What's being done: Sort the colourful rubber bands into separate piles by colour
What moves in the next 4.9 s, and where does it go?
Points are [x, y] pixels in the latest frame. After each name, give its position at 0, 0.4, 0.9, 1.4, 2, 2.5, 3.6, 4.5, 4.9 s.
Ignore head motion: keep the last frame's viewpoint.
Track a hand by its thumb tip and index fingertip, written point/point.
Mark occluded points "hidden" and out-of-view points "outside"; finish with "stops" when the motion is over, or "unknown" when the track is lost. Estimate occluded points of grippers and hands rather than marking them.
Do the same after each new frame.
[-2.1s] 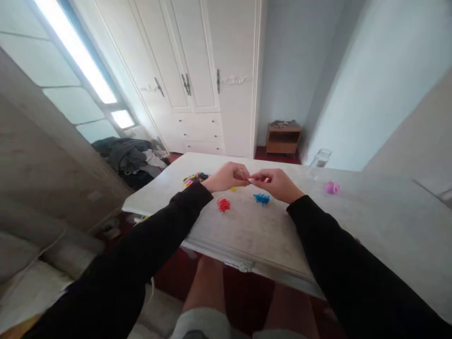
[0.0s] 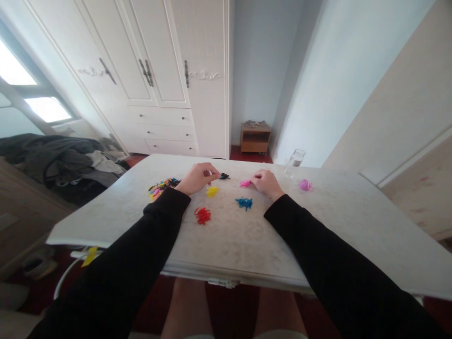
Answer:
blue rubber band: hidden hidden hidden hidden hidden hidden hidden [183, 168] [207, 174]
left hand: [224, 176]/[219, 179] [224, 179]/[219, 180] [227, 180]/[220, 181] [226, 179]/[221, 181] [224, 178]/[219, 180] [223, 178]/[219, 180] [171, 178]/[178, 170] [179, 173]/[183, 166] [205, 177]/[204, 169]
right hand: [252, 179]/[251, 183] [254, 174]/[252, 179] [231, 193]/[223, 187] [235, 182]/[234, 188] [237, 182]/[249, 198] [238, 178]/[248, 194] [241, 175]/[249, 191] stops

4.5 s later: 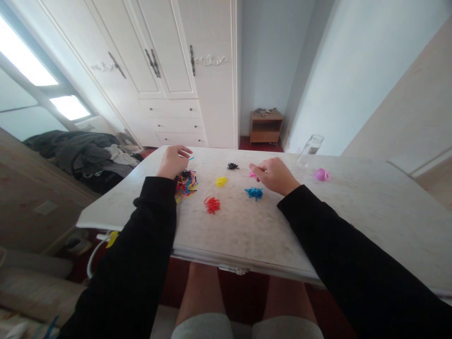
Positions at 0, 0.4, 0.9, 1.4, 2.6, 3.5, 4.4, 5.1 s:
blue rubber band: [191, 158] [215, 163] [227, 170] [227, 175] [228, 175] [256, 186] hidden hidden
red rubber band: hidden [207, 170] [217, 176] [219, 177] [221, 175] [220, 177] [222, 178] [223, 182]
left hand: [188, 163]/[192, 156] [214, 166]/[212, 159] [225, 173]/[222, 164] [226, 176]/[225, 166] [228, 177]/[225, 170] stops
right hand: [248, 165]/[256, 181] [249, 167]/[255, 181] [241, 178]/[236, 180] [235, 186]/[228, 181] [235, 183]/[229, 180] [249, 165]/[258, 184] [248, 169]/[259, 184] [229, 197]/[220, 189]

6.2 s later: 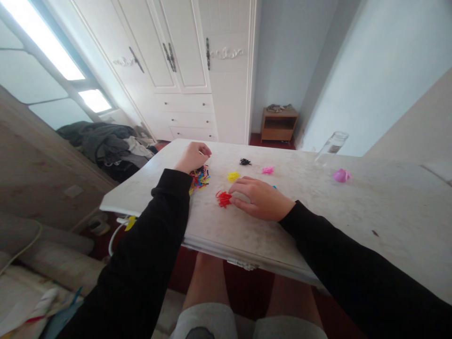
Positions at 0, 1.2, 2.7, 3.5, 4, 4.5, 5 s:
left hand: [205, 159]/[210, 157] [204, 164]/[212, 159] [211, 162]/[213, 158] [210, 165]/[212, 160] [209, 165]/[212, 159] [213, 163]/[212, 159] [210, 168]/[213, 162]
right hand: [230, 200]/[231, 202] [229, 203]/[236, 209] stops

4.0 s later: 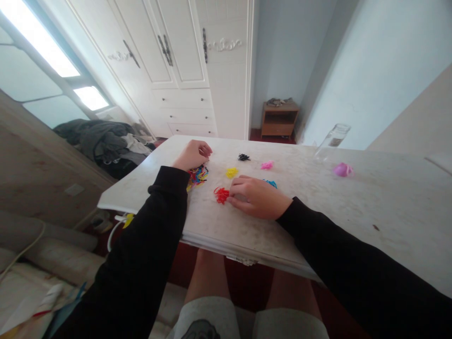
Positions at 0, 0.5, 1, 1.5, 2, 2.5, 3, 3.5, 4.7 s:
left hand: [207, 161]/[211, 155] [211, 159]/[210, 154] [208, 164]/[211, 158] [209, 161]/[212, 156] [213, 166]/[215, 160] [214, 158]/[217, 153] [213, 156]/[213, 149] [210, 155]/[210, 147] [207, 153]/[204, 146]

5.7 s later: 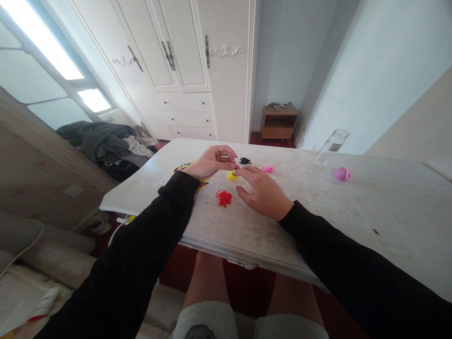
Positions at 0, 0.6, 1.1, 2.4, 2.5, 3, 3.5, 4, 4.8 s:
right hand: [238, 187]/[231, 178] [238, 185]/[232, 177] [241, 182]/[235, 175] [243, 178]/[239, 173] [242, 179]/[239, 173] [244, 178]/[240, 170] [242, 182]/[236, 171] [241, 185]/[234, 174] [240, 184]/[230, 170]

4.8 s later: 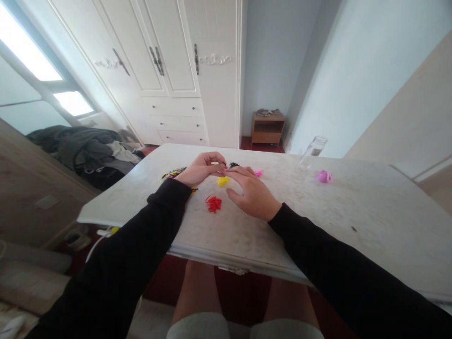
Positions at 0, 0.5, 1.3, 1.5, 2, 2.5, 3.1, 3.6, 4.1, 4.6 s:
pink rubber band: [225, 171] [260, 158] [261, 163] [264, 166] [264, 172] hidden hidden hidden hidden hidden
left hand: [230, 168]/[223, 165] [224, 170]/[222, 170] [229, 165]/[231, 166] [224, 162]/[224, 164] [226, 171]/[227, 171] [230, 175]/[231, 175] [229, 173]/[233, 168] [200, 154]/[206, 150] [234, 177]/[236, 178] [232, 175]/[236, 168]
right hand: [229, 189]/[219, 175] [263, 161]/[256, 160] [264, 160]/[259, 164] [268, 160]/[264, 169] [268, 165]/[265, 174] stops

